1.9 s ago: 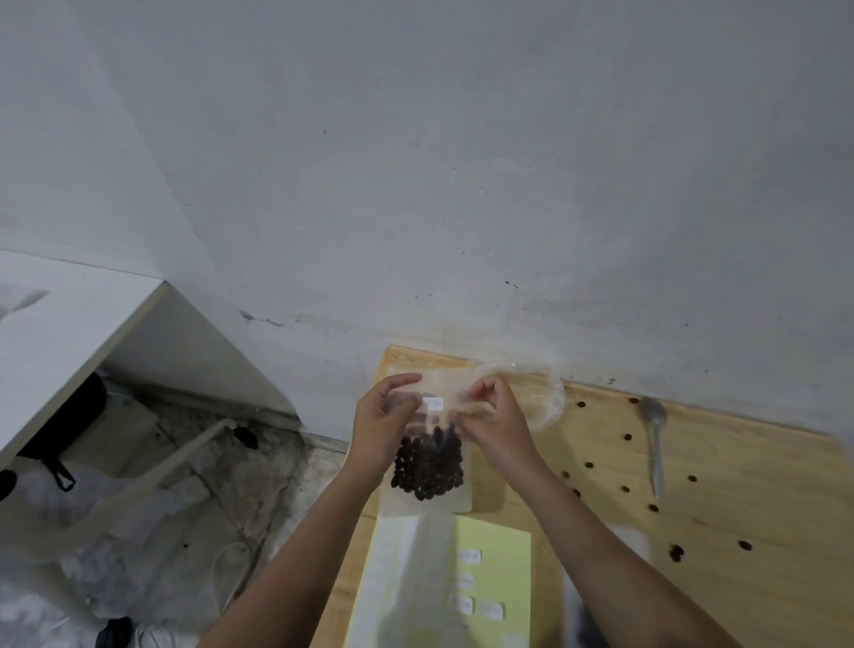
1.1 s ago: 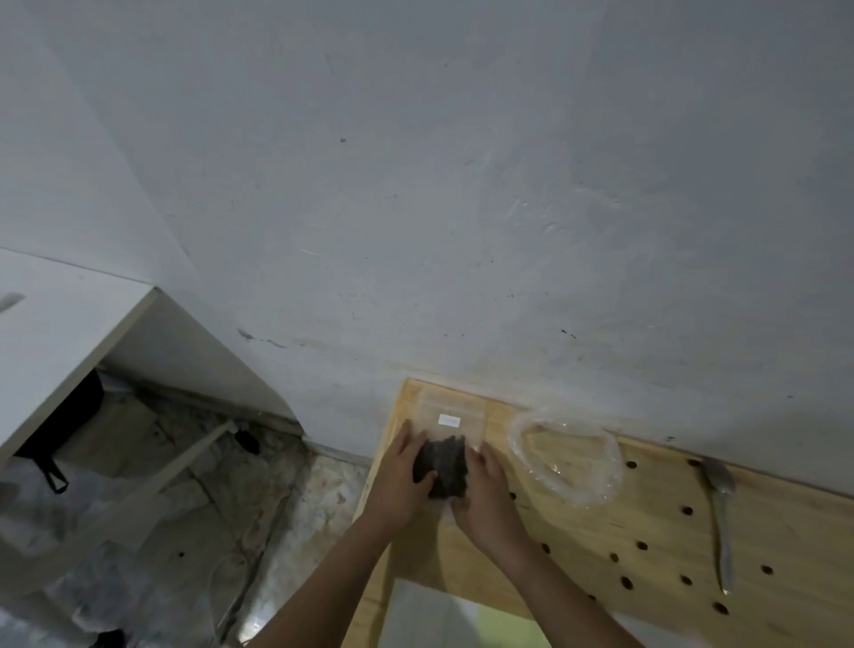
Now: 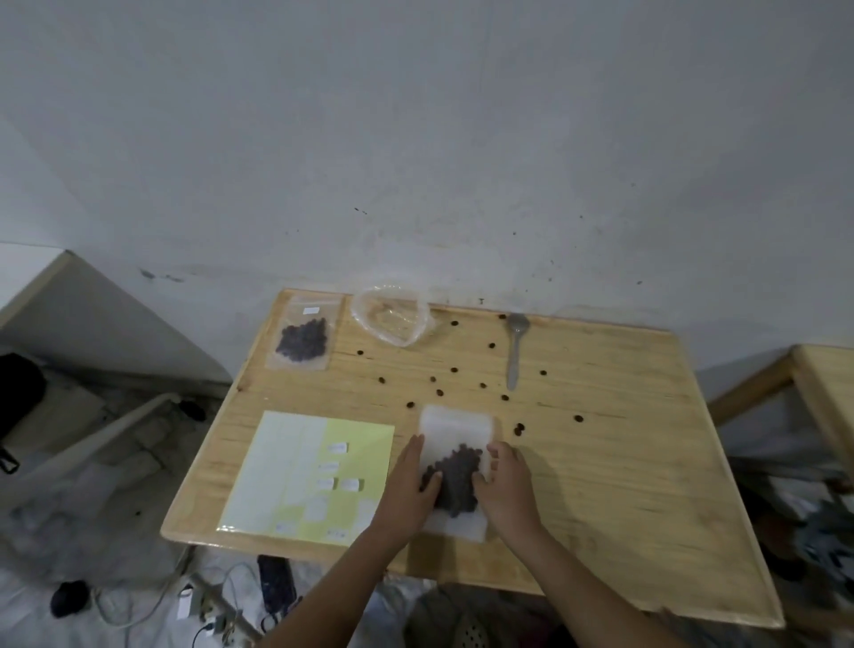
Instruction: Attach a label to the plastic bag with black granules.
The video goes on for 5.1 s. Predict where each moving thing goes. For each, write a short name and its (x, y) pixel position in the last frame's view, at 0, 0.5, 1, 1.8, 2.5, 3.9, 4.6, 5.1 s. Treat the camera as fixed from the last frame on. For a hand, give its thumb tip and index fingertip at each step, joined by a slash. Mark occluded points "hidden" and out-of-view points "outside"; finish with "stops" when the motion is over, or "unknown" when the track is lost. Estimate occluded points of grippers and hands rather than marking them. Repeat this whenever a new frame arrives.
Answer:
translucent bag of black granules: (454, 473) (423, 443) (261, 454) (306, 403) (365, 360) (308, 334) stops
small white label: (339, 448) (339, 448) (346, 448) (344, 361) (353, 324) (304, 309) stops
left hand: (441, 467)/(425, 432) (405, 435)/(395, 409) (247, 435)/(238, 416) (300, 396)/(292, 365) (356, 350)/(358, 309) (299, 330)/(288, 310) (383, 405)/(384, 387) (441, 467)/(424, 429)
right hand: (478, 467)/(486, 442) (442, 434)/(449, 410) (352, 441)/(356, 432) (348, 357)/(350, 357) (351, 318)/(357, 313) (315, 343)/(325, 326) (461, 412)/(467, 393) (477, 478)/(482, 461)

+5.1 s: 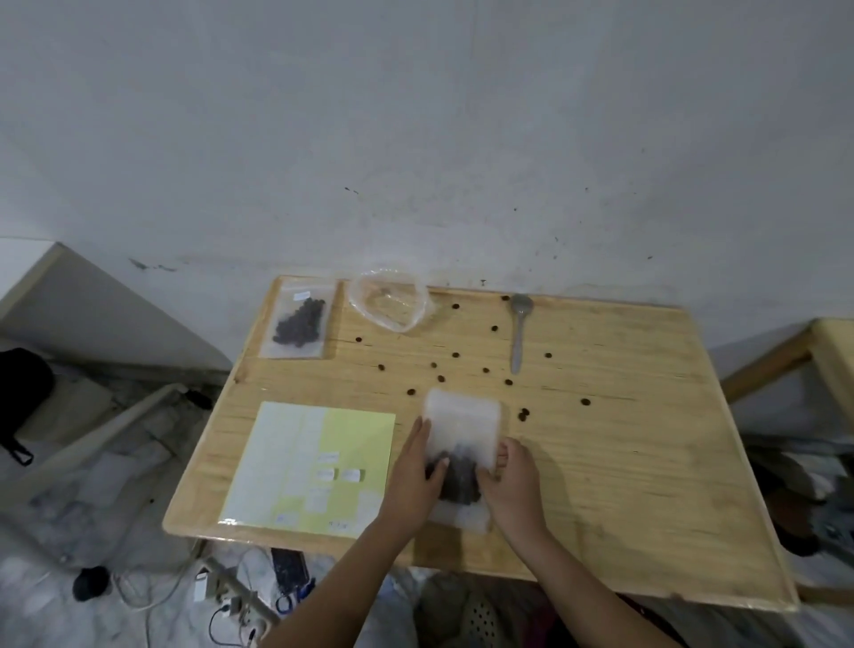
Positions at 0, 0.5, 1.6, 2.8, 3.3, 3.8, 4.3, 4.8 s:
translucent bag of black granules: (459, 461) (362, 431) (333, 376) (302, 329) (304, 318) stops
small white label: (351, 474) hidden (337, 331) (297, 292) stops
left hand: (443, 455)/(425, 415) (352, 410)/(351, 395) (318, 365)/(314, 325) (278, 304)/(264, 268) (286, 303)/(273, 287) (306, 301)/(297, 283) (426, 437)/(419, 410) (434, 438)/(423, 406)
right hand: (480, 465)/(485, 447) (403, 414)/(397, 411) (339, 323)/(340, 324) (303, 316)/(322, 306) (309, 319)/(320, 299) (354, 315)/(360, 295) (474, 434)/(483, 415) (473, 434)/(487, 409)

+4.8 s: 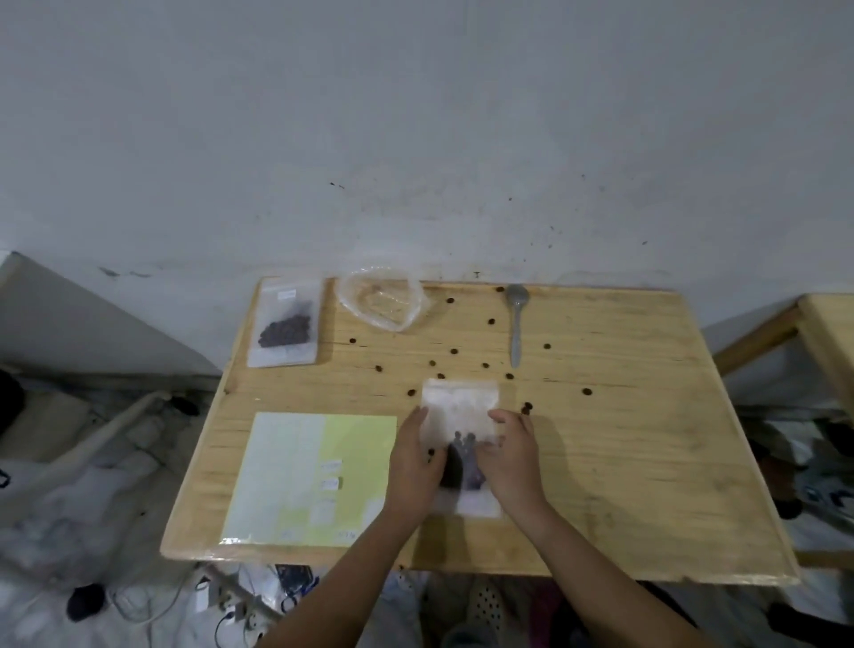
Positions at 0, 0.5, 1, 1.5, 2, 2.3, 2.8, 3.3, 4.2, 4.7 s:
translucent bag of black granules: (462, 448) (299, 439) (247, 448) (312, 377) (313, 349) (293, 337) (285, 318) (283, 310) stops
translucent bag of black granules: hidden (462, 454) (462, 454) (462, 454) (462, 454) (462, 454) (462, 454) (462, 454) (463, 460) (303, 424)
small white label: (331, 482) (334, 475) (337, 467) (302, 332) (300, 308) (288, 301) (284, 289) stops
left hand: (437, 440)/(424, 407) (285, 427)/(278, 405) (225, 445)/(203, 418) (289, 375)/(282, 325) (289, 339)/(291, 295) (273, 330)/(274, 285) (262, 312)/(255, 292) (279, 300)/(274, 283) (442, 458)/(436, 424) (292, 413)/(288, 395)
right hand: (477, 434)/(490, 407) (358, 430)/(361, 423) (340, 457)/(338, 465) (300, 326)/(304, 323) (292, 302)/(297, 298) (302, 298)/(318, 290) (287, 326)/(295, 306) (333, 313)/(334, 296) (477, 467)/(485, 438) (378, 425)/(374, 415)

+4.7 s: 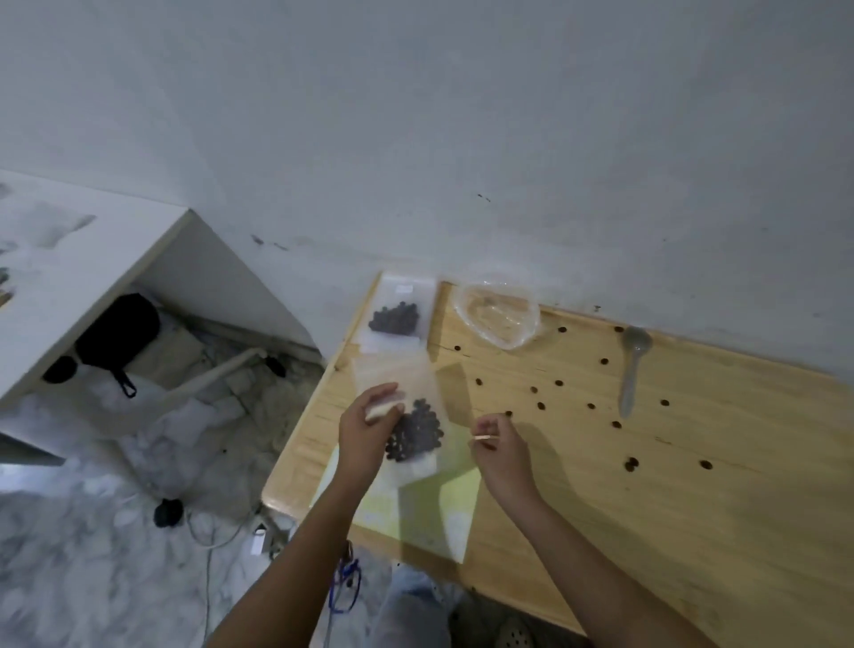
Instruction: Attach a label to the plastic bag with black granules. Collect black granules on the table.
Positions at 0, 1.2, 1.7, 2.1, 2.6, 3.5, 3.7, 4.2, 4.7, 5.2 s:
translucent bag of black granules: (406, 418) (398, 370) (404, 354) (400, 345) (395, 308) stops
small white label: hidden (453, 363) (403, 309) (402, 309) (398, 277) (406, 285) stops
handful of black granules: hidden hidden hidden hidden hidden hidden hidden (507, 415) (486, 388) (489, 372)
left hand: (400, 406)/(400, 388) (388, 356)/(381, 319) (397, 337)/(402, 295) (394, 328)/(398, 287) (376, 289)/(368, 265) (377, 300)/(365, 284) (404, 313)/(405, 302) (455, 402)/(455, 375) (456, 403)/(450, 366) (455, 403)/(447, 365)
right hand: (474, 439)/(473, 428) (454, 361)/(457, 361) (396, 305)/(400, 301) (393, 299)/(415, 296) (407, 305)/(421, 301) (420, 335)/(422, 318) (479, 366)/(478, 353) (499, 417)/(502, 412) (471, 385)/(478, 380) (479, 367)/(475, 367)

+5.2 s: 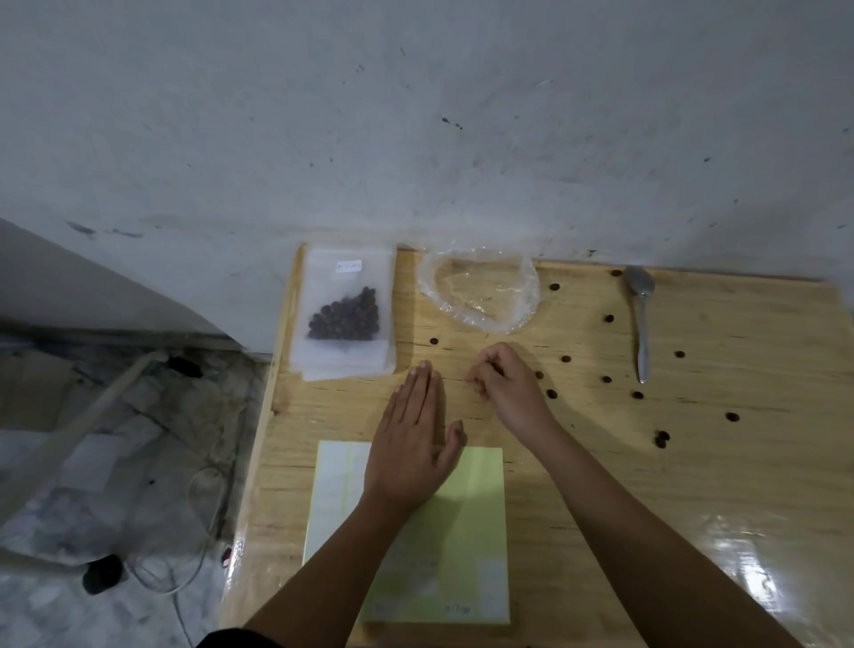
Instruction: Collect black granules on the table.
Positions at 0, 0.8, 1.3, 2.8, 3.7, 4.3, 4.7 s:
handful of black granules: (491, 370) (448, 354) (592, 381) (559, 375) (582, 360) (644, 378) (619, 382)
left hand: (456, 420)/(432, 369) (454, 425)/(424, 376) (491, 409)/(452, 356) (520, 405)/(475, 351) stops
right hand: (475, 364)/(473, 368) (439, 344)/(438, 353) (562, 372)/(559, 379) (541, 363)/(539, 370) (560, 354)/(563, 356) (604, 370)/(606, 368) (595, 375)/(598, 375)

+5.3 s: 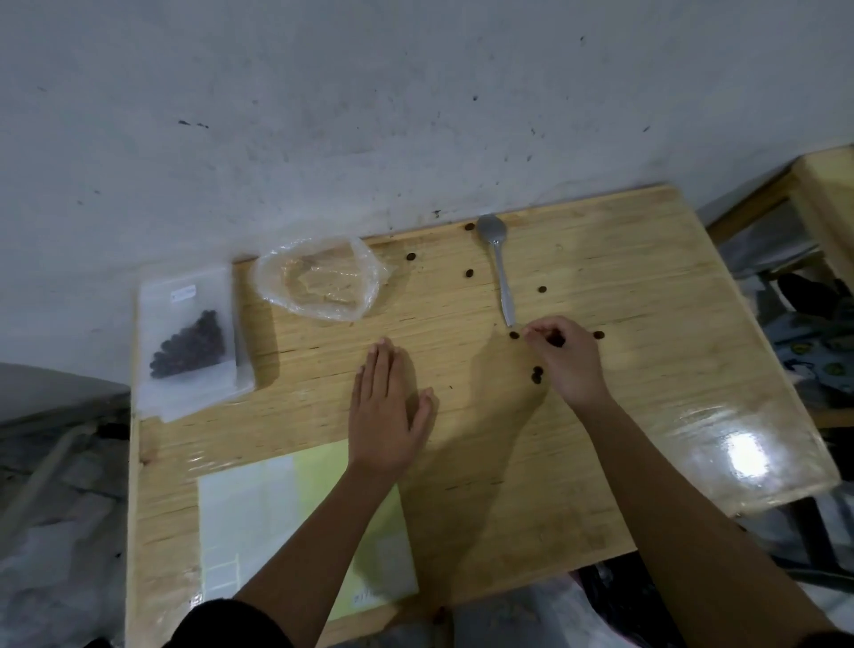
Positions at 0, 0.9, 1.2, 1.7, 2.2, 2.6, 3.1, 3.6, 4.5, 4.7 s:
handful of black granules: (555, 339) (584, 374) (569, 378) (571, 385) (571, 383) (560, 385) (636, 363) (635, 333) (604, 307) (598, 275)
left hand: (427, 389)/(394, 344) (427, 391)/(395, 345) (426, 392)/(397, 345) (425, 392)/(396, 346) (426, 392)/(397, 346) (451, 378)/(427, 342) (481, 337)/(451, 308) (485, 339)/(454, 306) (485, 337)/(452, 306) (469, 333)/(434, 302)
right hand: (524, 329)/(524, 329) (581, 350)/(577, 354) (530, 367)/(543, 366) (573, 365)/(562, 371) (533, 377)/(544, 374) (544, 370)/(543, 379) (634, 340)/(640, 351) (597, 335)/(605, 332) (601, 295)/(599, 291) (561, 266)/(586, 286)

